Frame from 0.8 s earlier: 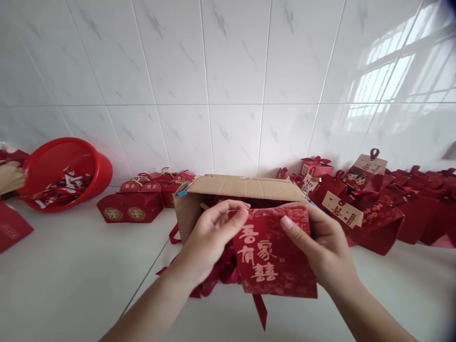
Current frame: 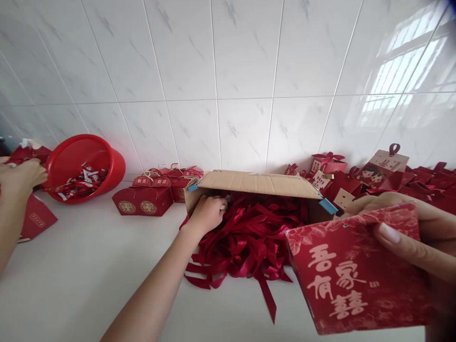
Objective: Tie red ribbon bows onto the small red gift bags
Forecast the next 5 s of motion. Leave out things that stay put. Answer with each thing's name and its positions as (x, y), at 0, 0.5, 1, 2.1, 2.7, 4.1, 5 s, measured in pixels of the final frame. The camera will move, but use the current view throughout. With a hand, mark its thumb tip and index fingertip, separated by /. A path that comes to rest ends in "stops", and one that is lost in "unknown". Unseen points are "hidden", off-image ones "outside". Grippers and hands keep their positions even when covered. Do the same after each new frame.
red gift bag with gold Chinese characters: (360, 272) (354, 268) hidden (315, 272) (302, 265) (313, 267) (307, 262)
small tan strap with gold fastener: hidden (214, 203) (196, 178) (283, 254) (282, 249) (295, 257) hidden
left hand: (223, 209)/(228, 212) (210, 209)/(209, 206) (199, 190)/(203, 188) (282, 261)/(268, 267) (274, 253)/(285, 258) (282, 256)/(290, 261) (287, 277)/(316, 311)
right hand: (366, 224)/(357, 213) (348, 223)/(345, 215) unknown

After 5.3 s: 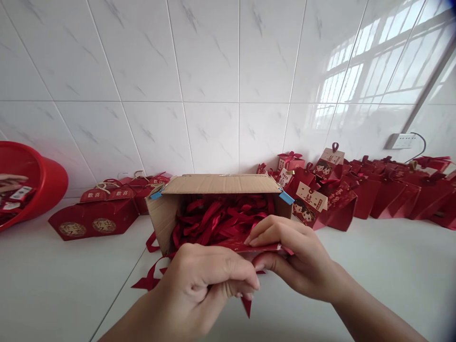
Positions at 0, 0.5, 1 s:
left hand: (241, 273)/(262, 300) (232, 250)/(249, 252) (228, 246)/(246, 248)
right hand: (253, 264)/(257, 257) (265, 237)/(261, 241) (261, 240)/(257, 242)

